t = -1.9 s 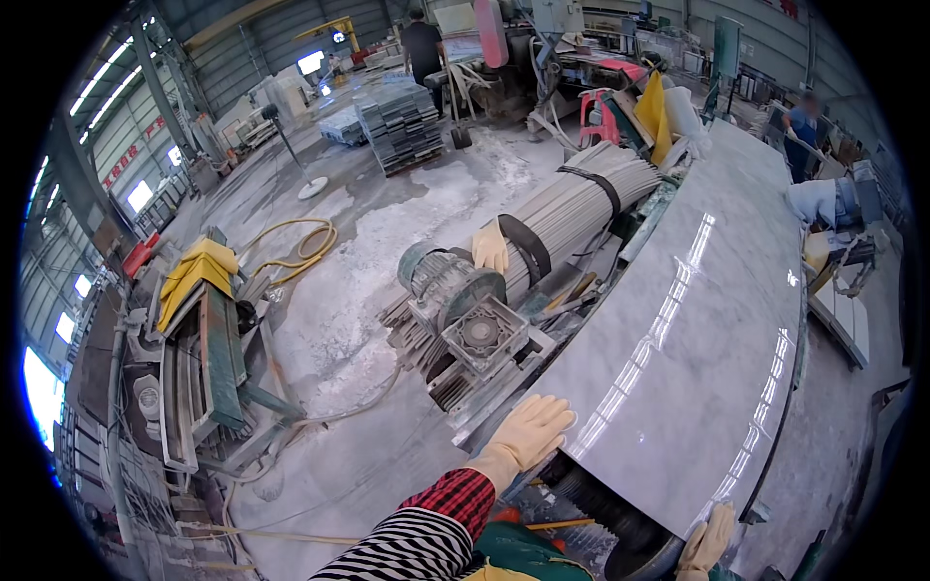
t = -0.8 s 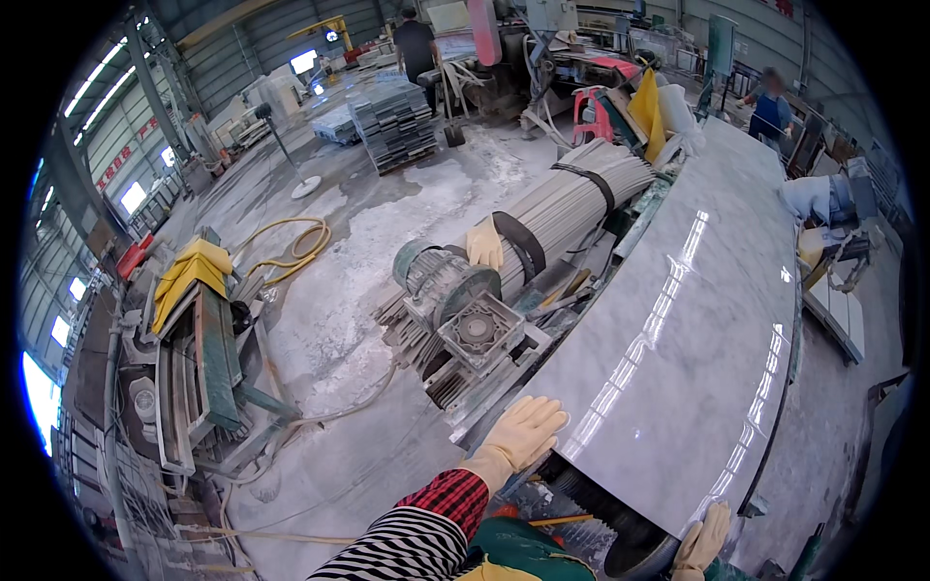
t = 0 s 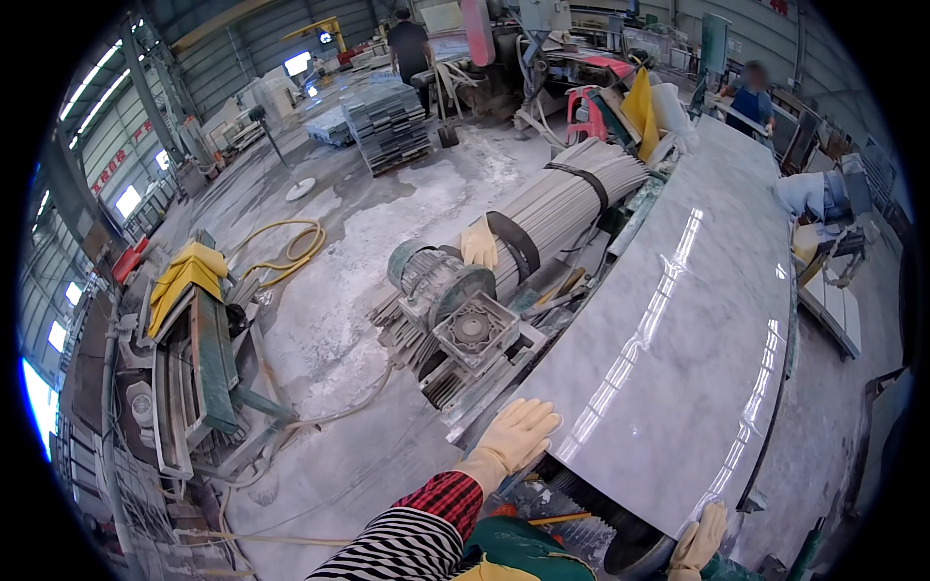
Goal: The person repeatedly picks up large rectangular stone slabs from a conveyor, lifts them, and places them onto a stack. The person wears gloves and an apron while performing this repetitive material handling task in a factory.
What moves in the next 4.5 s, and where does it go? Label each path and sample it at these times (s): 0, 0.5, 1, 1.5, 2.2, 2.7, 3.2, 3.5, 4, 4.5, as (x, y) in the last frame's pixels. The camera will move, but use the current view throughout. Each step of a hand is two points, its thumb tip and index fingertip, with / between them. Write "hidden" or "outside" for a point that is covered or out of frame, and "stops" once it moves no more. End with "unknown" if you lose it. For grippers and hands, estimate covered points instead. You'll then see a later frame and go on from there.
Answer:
rectangular polished grey-white marble slab: (645, 443) (643, 446) (641, 451) (631, 451) (635, 458) (636, 465) (651, 433) (663, 403) (660, 402) (655, 454)
left hand: (546, 441)/(556, 420) (545, 444)/(555, 423) (540, 448)/(552, 425) (536, 445)/(549, 420) (575, 471)/(613, 453) (568, 462)/(609, 447) (550, 429)/(600, 424) (541, 408)/(600, 384) (541, 404)/(598, 396) (580, 450)/(617, 439)
right hand: (694, 522)/(712, 506) (692, 527)/(711, 510) (690, 530)/(707, 514) (690, 528)/(706, 514) (684, 533)/(700, 521) (687, 539)/(701, 531) (637, 574)/(647, 565) (654, 567)/(664, 558) (649, 546)/(656, 536) (612, 478)/(606, 463)

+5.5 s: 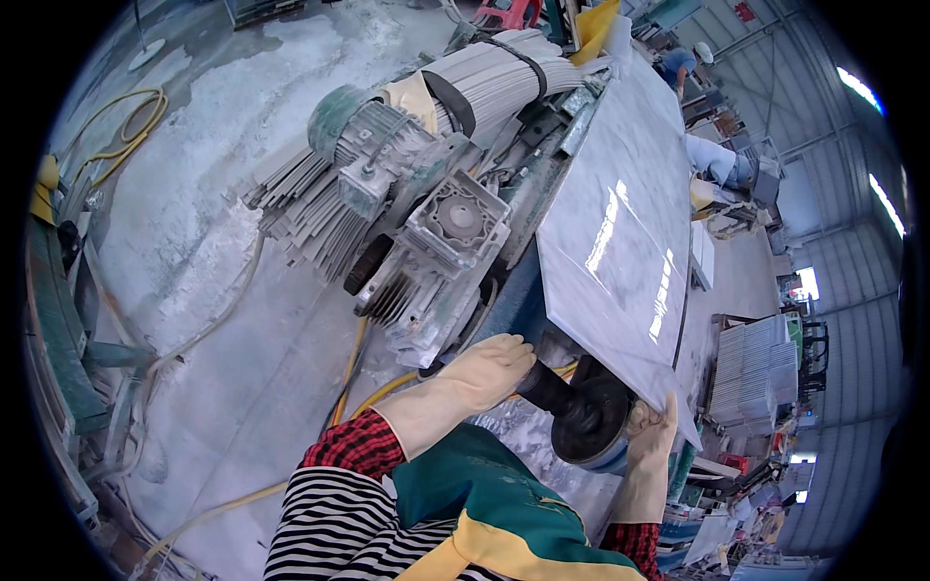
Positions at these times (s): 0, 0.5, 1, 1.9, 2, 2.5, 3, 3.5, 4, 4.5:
rectangular polished grey-white marble slab: (615, 325) (602, 341) (570, 399) (631, 443) (645, 450) (670, 532) (652, 551) (659, 549) (691, 547) (695, 546)
left hand: (518, 378)/(531, 360) (520, 319)/(536, 331) (430, 403)/(423, 382) (583, 333)/(558, 324) (617, 354)/(595, 344) (662, 482)/(647, 472) (641, 497)/(628, 486) (642, 502)/(637, 493) (648, 539)/(663, 540) (647, 538)/(661, 542)
right hand: (671, 393)/(654, 390) (649, 401)/(630, 402) (548, 461)/(537, 461) (540, 454)/(519, 474) (560, 461)/(545, 474) (646, 550)/(640, 545) (624, 573)/(620, 566) (591, 574)/(578, 566) (625, 573)/(611, 565) (639, 572)/(623, 567)

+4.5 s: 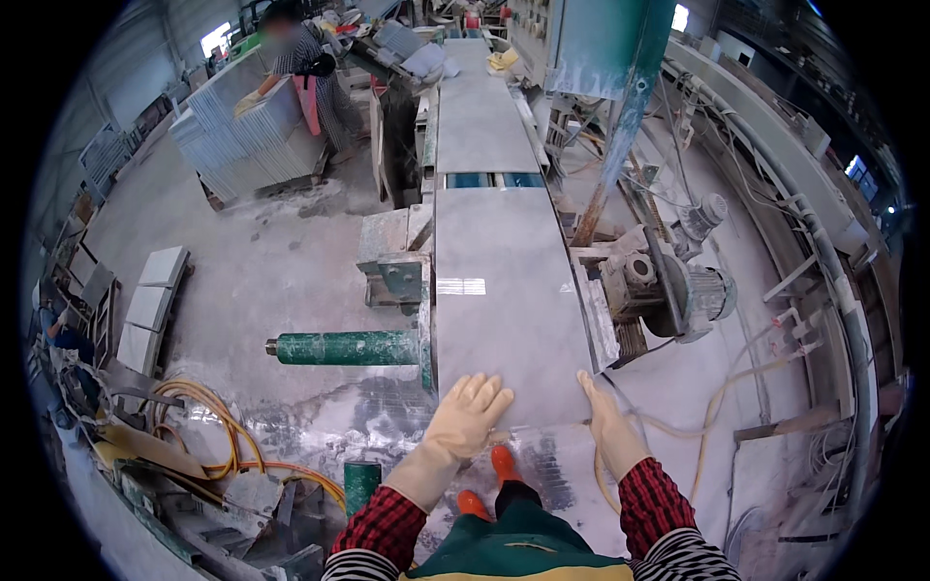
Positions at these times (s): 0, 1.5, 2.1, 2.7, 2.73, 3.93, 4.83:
rectangular polished grey-white marble slab: (507, 295) (505, 265) (502, 270) (510, 269) stops
left hand: (506, 438)/(510, 397) (500, 385)/(503, 343) (504, 379)/(503, 336) outside outside outside (448, 408)/(424, 365)
right hand: (583, 371)/(574, 381) (571, 358)/(545, 388) (569, 339)/(547, 367) (566, 420)/(545, 440) (553, 420)/(533, 442) (543, 485)/(524, 499) (547, 339)/(526, 358)

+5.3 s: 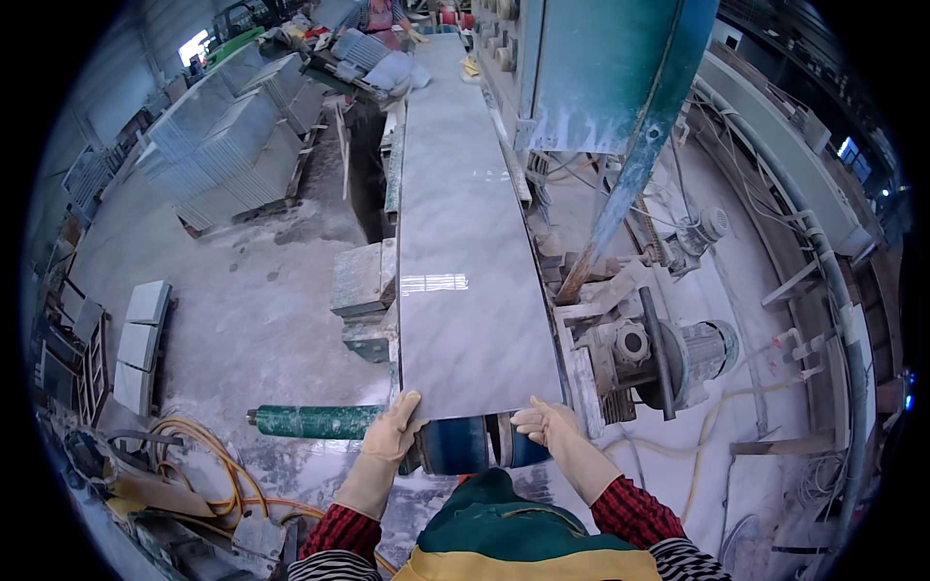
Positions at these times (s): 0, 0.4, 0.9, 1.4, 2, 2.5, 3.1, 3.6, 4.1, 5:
rectangular polished grey-white marble slab: (471, 298) (463, 295) (462, 342) (462, 342) (462, 342) hidden hidden hidden hidden hidden
left hand: (423, 424)/(416, 394) (426, 421)/(420, 395) (388, 462)/(366, 442) outside outside outside outside outside outside outside
right hand: (534, 395)/(519, 416) (536, 393)/(523, 411) (534, 382)/(519, 400) (477, 440)/(465, 456) (416, 555)/(414, 561) outside outside outside outside outside

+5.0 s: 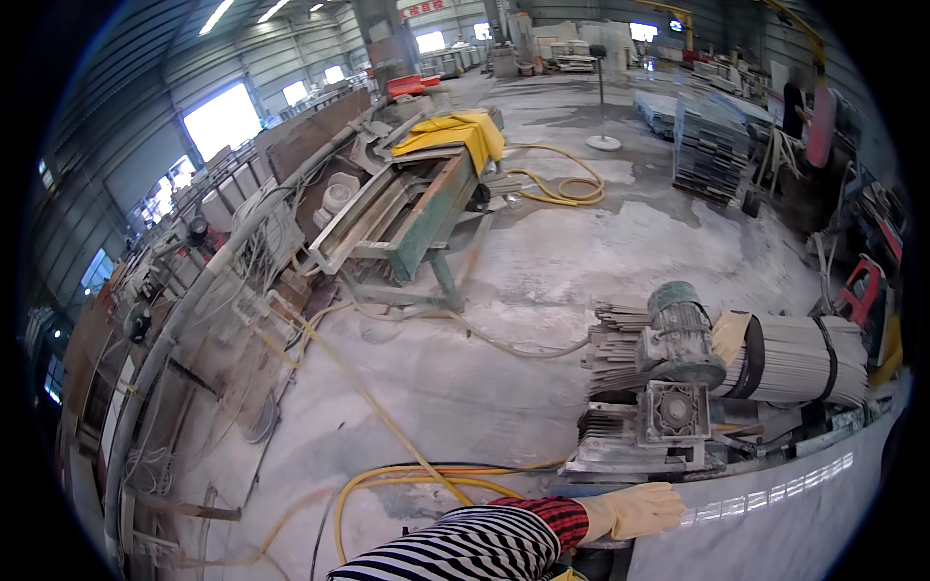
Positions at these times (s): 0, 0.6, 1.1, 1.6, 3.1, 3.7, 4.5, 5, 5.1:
left hand: (654, 530)/(673, 518) (648, 526)/(667, 521) (644, 521)/(664, 517) (641, 520)/(663, 516) (635, 523)/(654, 521) (631, 522)/(650, 520) (624, 520)/(645, 517) (615, 520)/(644, 510) (604, 531)/(640, 523)

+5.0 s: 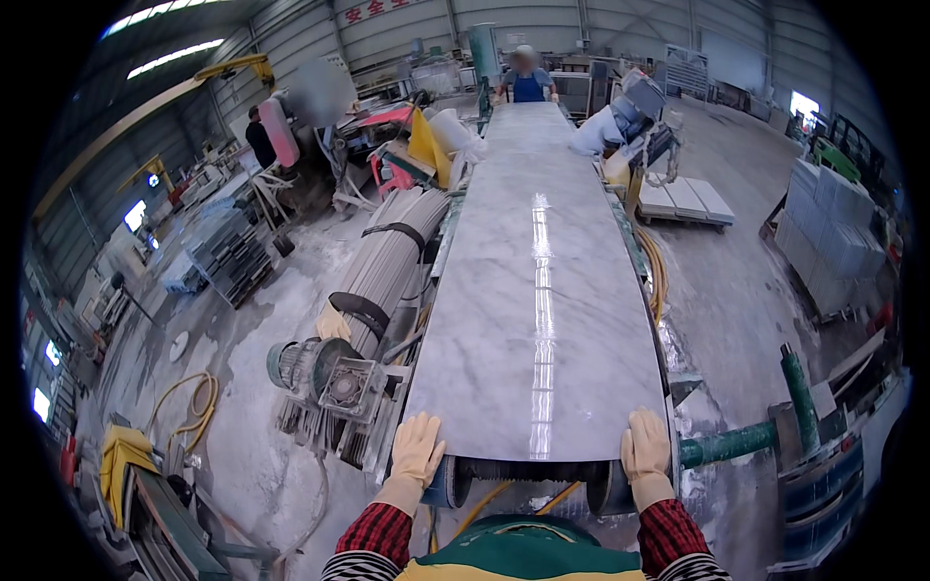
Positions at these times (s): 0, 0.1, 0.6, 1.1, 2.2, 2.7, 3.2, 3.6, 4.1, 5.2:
left hand: (444, 447)/(437, 421) (452, 456)/(446, 425) (487, 464)/(510, 427) (479, 462)/(510, 432) (480, 468)/(511, 437) (482, 470)/(511, 440) (482, 471)/(510, 443) (481, 470)/(509, 445) (480, 472)/(508, 448) (490, 468)/(509, 449)
right hand: (631, 431)/(634, 418) (631, 433)/(635, 420) (628, 432)/(637, 410) (627, 430)/(638, 398) (628, 434)/(639, 403) unknown

